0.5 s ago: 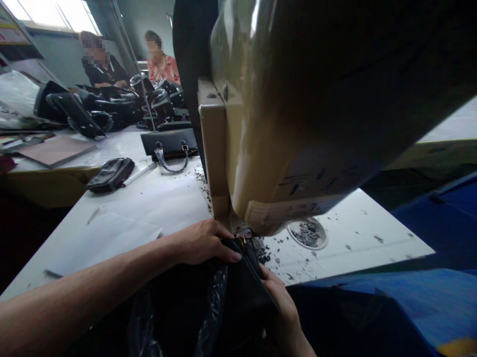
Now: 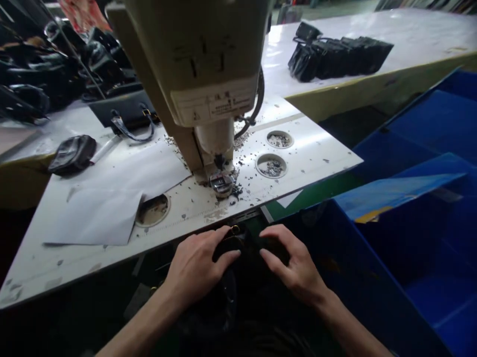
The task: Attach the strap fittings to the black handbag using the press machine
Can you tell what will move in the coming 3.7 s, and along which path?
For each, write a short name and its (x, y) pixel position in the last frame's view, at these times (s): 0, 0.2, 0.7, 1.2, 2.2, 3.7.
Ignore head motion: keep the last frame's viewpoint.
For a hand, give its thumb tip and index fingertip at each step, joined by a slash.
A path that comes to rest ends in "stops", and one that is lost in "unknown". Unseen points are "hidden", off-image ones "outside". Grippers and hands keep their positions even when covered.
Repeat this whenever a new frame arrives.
black handbag with plastic-wrapped handles: (235, 283) (248, 299) (249, 320) (241, 322) (236, 314) (177, 233)
left hand: (238, 251)/(232, 228) (248, 270)/(239, 247) (261, 336)/(261, 258) (257, 317)/(260, 272) (240, 285)/(245, 260) (204, 202)/(208, 196)
right hand: (260, 252)/(257, 241) (253, 284)/(254, 268) (266, 294)/(274, 298) (266, 283)/(272, 289) (253, 292)/(255, 279) (226, 211)/(227, 209)

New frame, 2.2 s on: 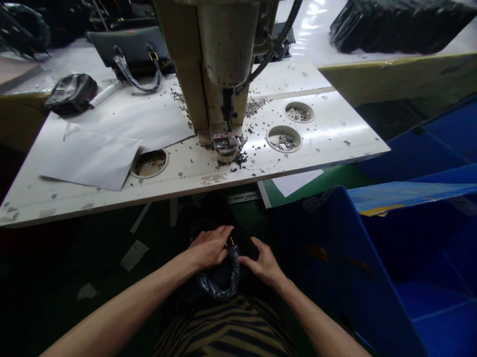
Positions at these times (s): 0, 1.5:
black handbag with plastic-wrapped handles: (218, 273) (168, 182)
left hand: (225, 250)/(235, 230) (201, 154)/(207, 152)
right hand: (237, 258)/(242, 247) (224, 171)/(225, 174)

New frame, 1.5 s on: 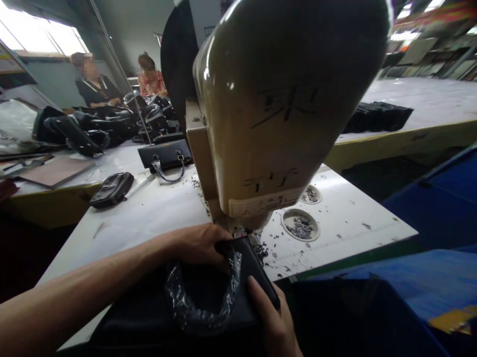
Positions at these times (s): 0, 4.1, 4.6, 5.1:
black handbag with plastic-wrapped handles: (194, 307) outside hidden hidden
left hand: (229, 272)/(233, 261) outside outside outside/(212, 341)

